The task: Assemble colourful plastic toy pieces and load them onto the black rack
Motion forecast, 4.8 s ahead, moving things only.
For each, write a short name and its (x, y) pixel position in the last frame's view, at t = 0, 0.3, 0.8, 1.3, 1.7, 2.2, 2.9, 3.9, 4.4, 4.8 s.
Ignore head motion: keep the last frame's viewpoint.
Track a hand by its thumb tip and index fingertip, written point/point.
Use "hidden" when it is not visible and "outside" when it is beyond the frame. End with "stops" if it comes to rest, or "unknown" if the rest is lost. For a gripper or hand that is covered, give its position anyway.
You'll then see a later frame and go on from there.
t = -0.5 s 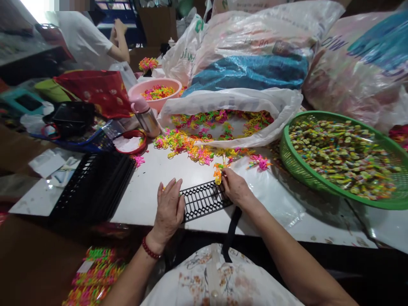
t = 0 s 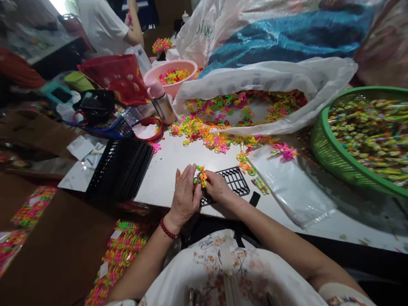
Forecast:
black plastic rack: (220, 186) (221, 185) (212, 190) (215, 183) (214, 184) (214, 185) (210, 183) (212, 179) stops
orange and yellow plastic toy: (203, 177) (200, 182) hidden hidden hidden hidden (191, 179) hidden hidden (193, 177)
pink plastic toy: (282, 151) (282, 151) (282, 151) (282, 151) (283, 149) (283, 150) (200, 169) (198, 173) (199, 173) (200, 166)
left hand: (199, 186)/(195, 168) (198, 188)/(196, 168) (203, 192)/(208, 175) (198, 185)/(202, 173) (197, 184)/(200, 173) (193, 183)/(198, 170) (189, 181)/(191, 164) (195, 182)/(198, 165) (195, 182)/(196, 163) (191, 180)/(194, 161)
right hand: (202, 180)/(201, 182) (200, 184)/(197, 183) (224, 178)/(218, 174) (242, 166)/(242, 170) (281, 150)/(284, 154) (286, 161)/(284, 165) (195, 176)/(197, 176) (197, 179)/(193, 175) (197, 173)/(196, 174) (194, 173)/(197, 174)

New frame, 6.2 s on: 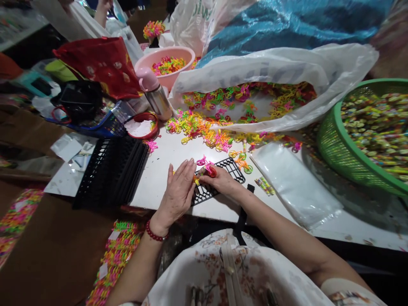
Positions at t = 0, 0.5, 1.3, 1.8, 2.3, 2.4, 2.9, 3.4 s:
black plastic rack: (216, 181) (215, 181) (222, 180) stops
orange and yellow plastic toy: (196, 181) (197, 182) (204, 180) (204, 180) (203, 180) (203, 180) (205, 181) hidden
pink plastic toy: (207, 166) (207, 165) (211, 161) (210, 162) (212, 159) (209, 161) (210, 167) (212, 172)
right hand: (199, 177)/(201, 177) (198, 173)/(197, 171) (202, 172)/(207, 170) (201, 171)/(201, 169) (199, 167)/(202, 166) (199, 170)/(202, 169) (203, 173)/(205, 174) (208, 175)/(206, 177)

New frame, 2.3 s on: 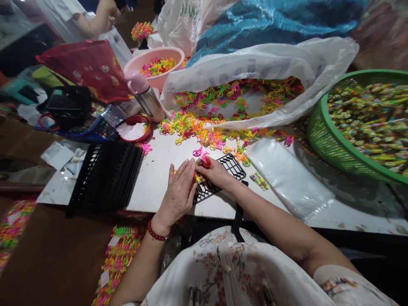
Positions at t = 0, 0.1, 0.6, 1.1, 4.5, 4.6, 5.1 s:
black plastic rack: (217, 178) (216, 178) (219, 179) (219, 179) (227, 186) (227, 186) (219, 183)
pink plastic toy: (202, 157) (200, 160) (201, 165) (203, 170) (207, 179) (207, 179) (202, 177)
pink and yellow plastic toy: hidden hidden hidden hidden (262, 135) (254, 136) (243, 149)
right hand: (193, 167)/(197, 165) (194, 169)/(197, 168) (199, 172)/(200, 173) (203, 174)/(201, 176) (264, 138)/(261, 139) (257, 139)/(257, 139) (239, 146)/(240, 146)

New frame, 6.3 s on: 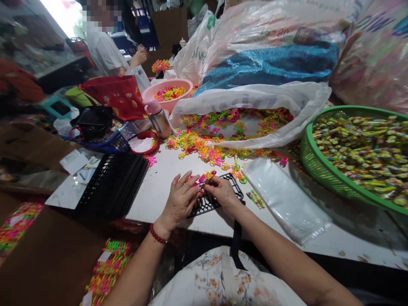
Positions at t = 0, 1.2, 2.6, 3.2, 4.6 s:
black plastic rack: (214, 195) (205, 197) (198, 196) (201, 193) (203, 194)
pink and yellow plastic toy: (206, 178) (201, 190) hidden hidden hidden
yellow plastic toy: hidden hidden (208, 174) (192, 181) (194, 187)
left hand: (198, 193)/(201, 191) (199, 194)/(203, 180) (189, 189)/(191, 179) (189, 190)/(189, 171) (194, 190)/(197, 177)
right hand: (203, 185)/(205, 186) (217, 182)/(212, 178) (202, 179)/(203, 179) (196, 186)/(193, 184) (224, 154)/(221, 156)

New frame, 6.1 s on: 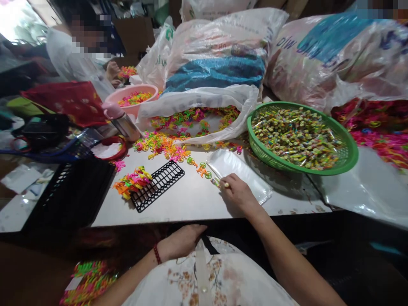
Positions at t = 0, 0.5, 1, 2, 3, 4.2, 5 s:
bunch of wrapped candy sticks: (220, 181) (217, 184) (222, 189) (216, 182) (205, 199) (218, 193) (213, 202)
orange and green toy bicycle: (204, 171) (204, 171) (206, 174) (194, 188) (195, 196) (216, 170) (216, 170)
left hand: (200, 240)/(211, 231) (201, 174)/(198, 175) (206, 171)/(202, 168) (194, 180)/(190, 181) (192, 182)/(191, 188) (195, 171)/(197, 172) (182, 127)/(182, 130)
right hand: (222, 183)/(221, 186) (218, 186)/(213, 177) (216, 191)/(213, 188) (212, 184)/(209, 179) (198, 200)/(195, 195) (215, 191)/(212, 179) (213, 199)/(207, 193)

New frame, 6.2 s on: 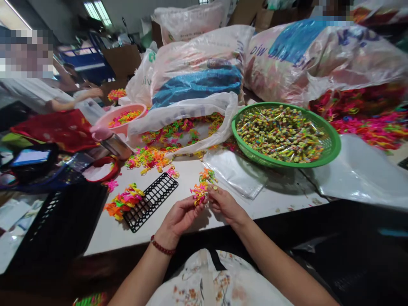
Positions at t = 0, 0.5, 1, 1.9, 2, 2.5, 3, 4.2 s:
bunch of wrapped candy sticks: (214, 190) (206, 192) (209, 200) (221, 199) (222, 200) (212, 202) (204, 198) (207, 195)
pink and orange toy pieces: (199, 195) (193, 192) (195, 201) (211, 200) (208, 197) (204, 199) (197, 203) (201, 197)
left hand: (200, 203)/(204, 196) (195, 195)/(194, 194) (195, 194)/(190, 194) (207, 213)/(204, 207) (199, 200)/(196, 194) (209, 199)/(208, 200) (197, 191)/(196, 197) (192, 183)/(195, 188)
right hand: (208, 188)/(206, 192) (198, 193)/(198, 192) (200, 200)/(207, 212) (217, 188)/(216, 200) (217, 187)/(217, 200) (211, 191)/(211, 205) (204, 204)/(201, 200) (207, 201)/(204, 197)

